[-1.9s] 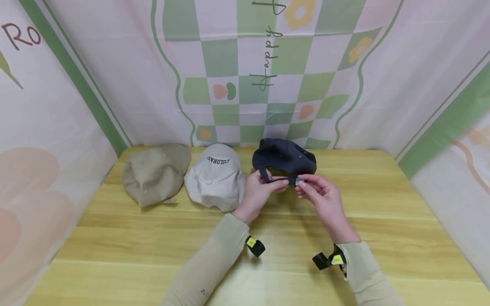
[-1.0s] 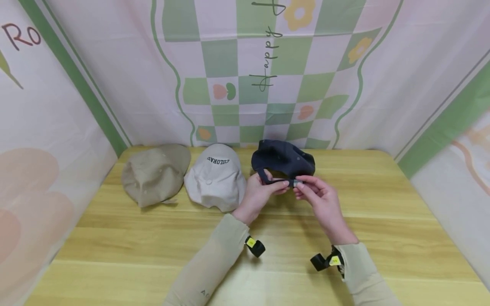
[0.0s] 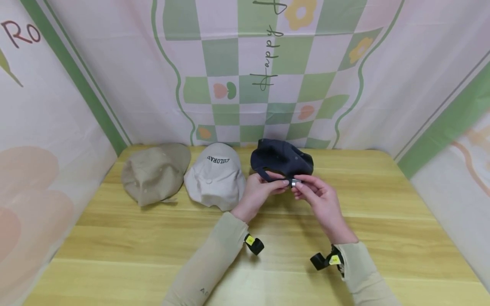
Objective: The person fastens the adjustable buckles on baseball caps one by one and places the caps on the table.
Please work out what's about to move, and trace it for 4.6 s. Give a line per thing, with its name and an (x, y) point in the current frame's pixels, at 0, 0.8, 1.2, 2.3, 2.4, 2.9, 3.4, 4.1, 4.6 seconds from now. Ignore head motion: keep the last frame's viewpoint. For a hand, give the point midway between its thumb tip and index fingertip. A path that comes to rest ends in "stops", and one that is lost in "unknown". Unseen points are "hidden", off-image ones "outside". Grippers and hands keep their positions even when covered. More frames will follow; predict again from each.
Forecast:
left hand: (297, 179) (298, 180) (299, 181) (275, 163) (275, 163) (277, 165) (281, 168) stops
right hand: (306, 180) (308, 181) (307, 184) (320, 182) (320, 182) (322, 183) (323, 182) (309, 182) (318, 184)

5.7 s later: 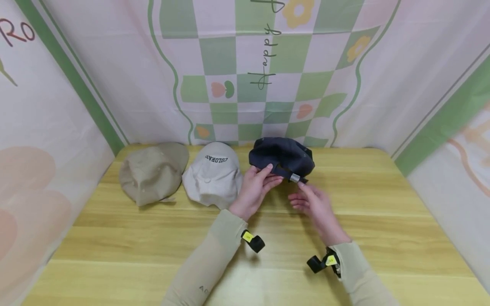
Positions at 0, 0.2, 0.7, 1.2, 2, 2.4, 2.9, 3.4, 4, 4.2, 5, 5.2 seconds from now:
navy baseball cap: (282, 157) (282, 157) (280, 153) (280, 152) (280, 151) (280, 152) (281, 153) (283, 154) (286, 161) (289, 164) (292, 167) (292, 168)
left hand: (281, 165) (281, 165) (279, 165) (280, 165) (279, 163) (279, 165) (277, 165) (266, 150) (264, 152) (265, 152) (272, 158) (271, 160)
right hand: (306, 186) (295, 189) (296, 180) (301, 175) (303, 173) (305, 172) (310, 167) (317, 169) (329, 165) (330, 164) stops

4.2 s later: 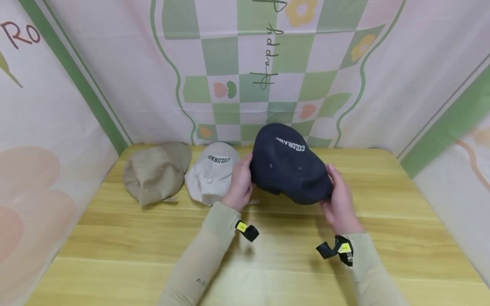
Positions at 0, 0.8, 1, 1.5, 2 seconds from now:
left hand: (267, 153) (274, 159) (274, 161) (273, 163) (274, 166)

